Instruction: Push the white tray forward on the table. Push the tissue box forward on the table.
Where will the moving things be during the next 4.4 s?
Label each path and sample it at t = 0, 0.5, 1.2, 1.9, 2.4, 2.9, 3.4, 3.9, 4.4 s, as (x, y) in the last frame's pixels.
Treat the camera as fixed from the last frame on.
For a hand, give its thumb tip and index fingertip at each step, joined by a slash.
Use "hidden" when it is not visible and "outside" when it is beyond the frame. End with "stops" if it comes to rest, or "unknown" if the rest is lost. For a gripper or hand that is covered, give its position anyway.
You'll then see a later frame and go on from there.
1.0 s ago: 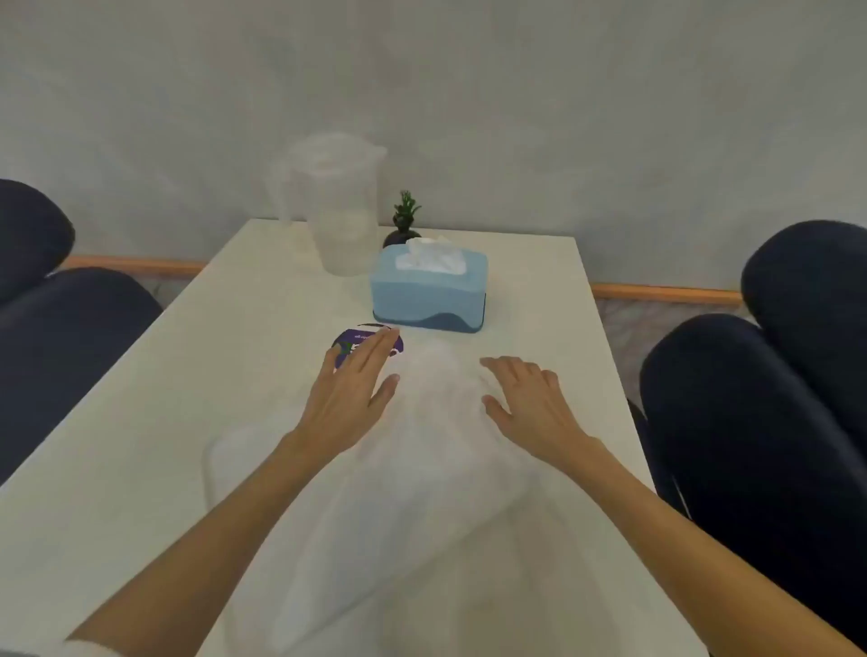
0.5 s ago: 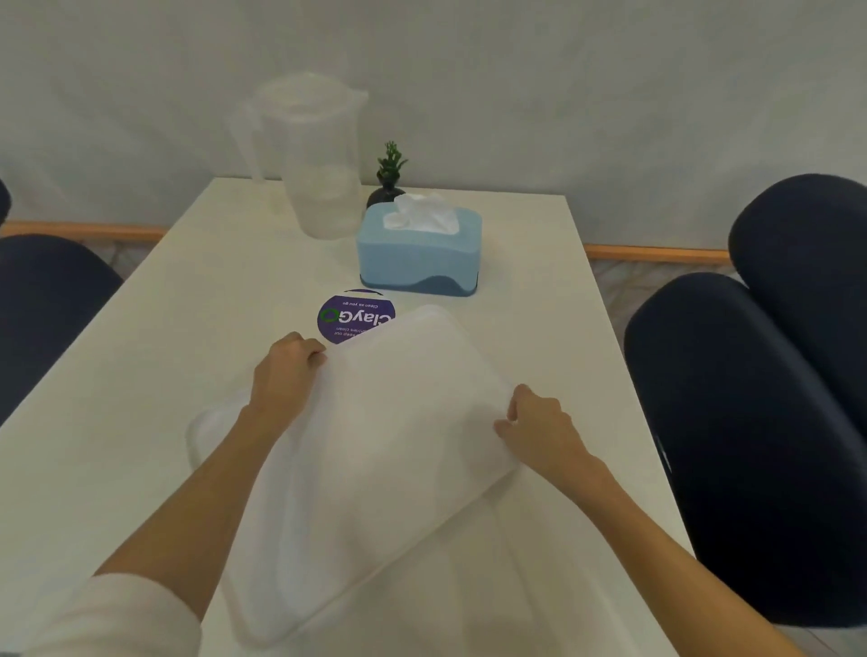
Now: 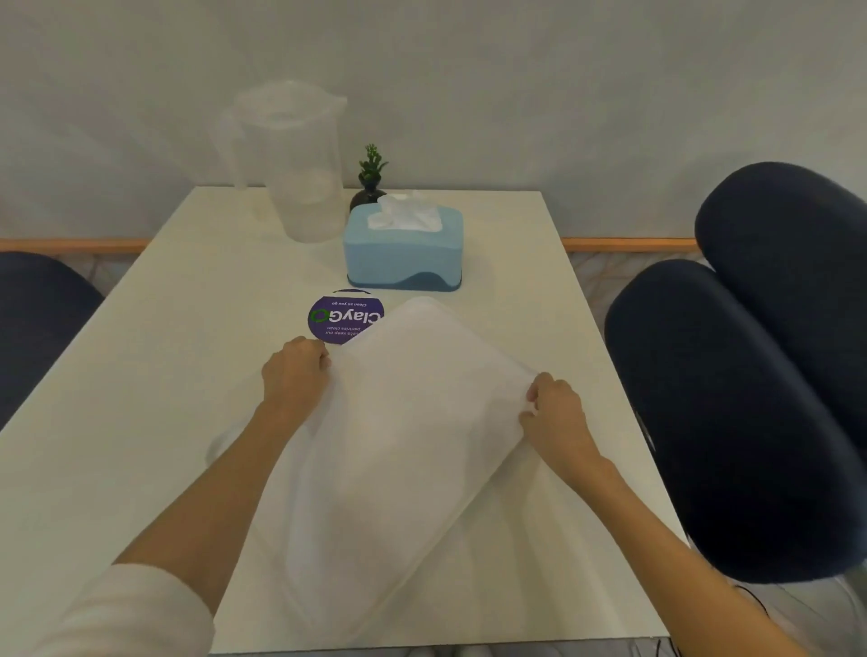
white rectangular tray: (396, 440) (487, 429) (516, 416) (515, 416) (518, 387) stops
light blue tissue box: (404, 247) (404, 247) (404, 247) (404, 247) (404, 247) (426, 247) (494, 226) (497, 206) (498, 204)
left hand: (319, 355)/(319, 356) (389, 392)/(387, 385) (425, 394)/(416, 391) (422, 380)/(407, 383) (351, 217)/(322, 223) (384, 235)/(375, 247) (462, 215)/(449, 227) (469, 190)/(454, 208) (468, 188)/(454, 207)
right hand: (530, 411)/(530, 397) (602, 409)/(601, 404) (618, 375)/(613, 372) (607, 329)/(606, 316) (465, 236)/(478, 226) (475, 240)/(482, 244) (538, 215)/(548, 211) (539, 191)/(545, 188) (540, 189)/(540, 189)

